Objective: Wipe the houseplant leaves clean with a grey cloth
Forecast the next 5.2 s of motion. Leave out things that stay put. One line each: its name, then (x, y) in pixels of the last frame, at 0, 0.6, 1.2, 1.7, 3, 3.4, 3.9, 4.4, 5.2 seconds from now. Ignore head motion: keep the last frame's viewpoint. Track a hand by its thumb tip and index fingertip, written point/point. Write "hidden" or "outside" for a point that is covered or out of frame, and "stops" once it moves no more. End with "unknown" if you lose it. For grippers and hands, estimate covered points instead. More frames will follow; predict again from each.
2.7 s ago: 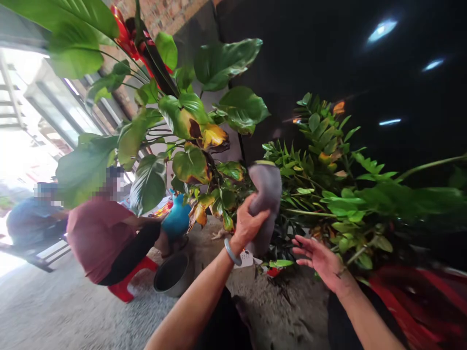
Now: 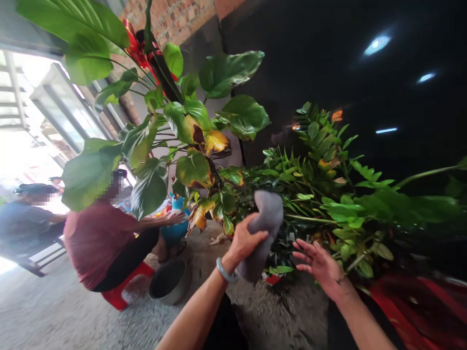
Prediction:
grey cloth: (263, 233) (273, 251) (270, 273) (256, 273) (250, 296) (253, 279) (240, 244) (233, 230) (255, 292)
left hand: (266, 234)/(262, 216) (274, 256)/(276, 236) (271, 280)/(275, 257) (261, 263)/(254, 245) (251, 277)/(248, 266) (257, 259)/(254, 250) (242, 234)/(236, 228) (235, 222)/(230, 217) (257, 276)/(255, 272)
right hand: (310, 242)/(298, 242) (310, 243)/(302, 247) (310, 241)/(298, 251) (310, 241)/(298, 249) (311, 243)/(295, 247) (306, 244)/(291, 245) (307, 242)/(293, 244) (308, 243)/(294, 244) (308, 246)/(296, 247)

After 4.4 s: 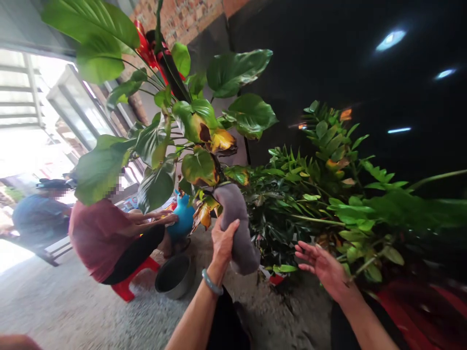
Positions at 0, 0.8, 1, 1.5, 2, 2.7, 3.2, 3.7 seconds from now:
grey cloth: (238, 227) (259, 290) (239, 257) (244, 281) (263, 281) (272, 214) (272, 267) (278, 272)
left hand: (240, 220)/(235, 215) (261, 274)/(259, 270) (238, 248)/(233, 242) (242, 260)/(238, 261) (262, 263)/(259, 260) (267, 221)/(262, 204) (275, 264)/(273, 247) (282, 285)/(266, 247)
right hand: (314, 243)/(299, 244) (313, 246)/(301, 247) (314, 245)/(301, 246) (314, 246)/(302, 246) (313, 246)/(301, 247) (315, 245)/(303, 247) (316, 242)/(303, 248) (272, 278)/(266, 270)

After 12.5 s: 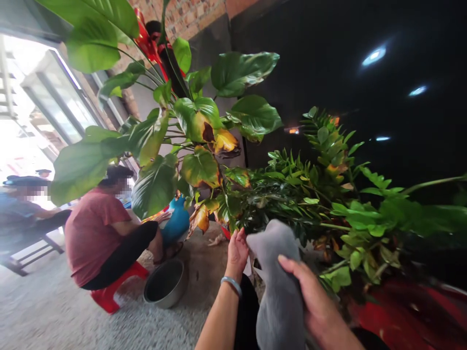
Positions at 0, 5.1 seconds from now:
grey cloth: (278, 287) (266, 270)
left hand: (237, 228)/(242, 229) (251, 239)/(246, 240)
right hand: (277, 255)/(278, 262) (259, 255)/(261, 259)

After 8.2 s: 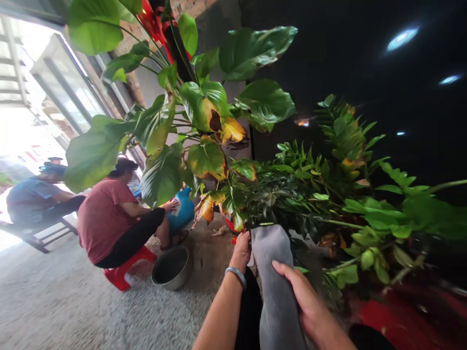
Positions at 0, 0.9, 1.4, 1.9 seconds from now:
grey cloth: (277, 286) (292, 246) (277, 250) (279, 256)
right hand: (271, 257)/(272, 263) (290, 233)/(290, 238) (276, 241)/(277, 246) (274, 241)/(276, 247)

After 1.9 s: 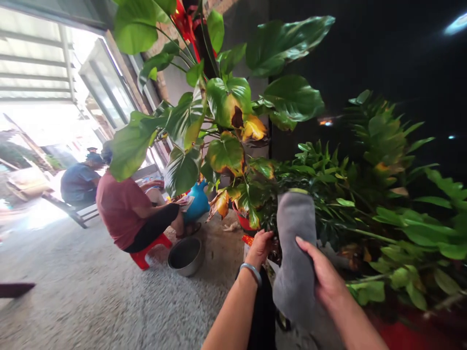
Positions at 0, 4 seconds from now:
grey cloth: (296, 259) (291, 297)
right hand: (291, 242)/(292, 249) (282, 265)/(284, 272)

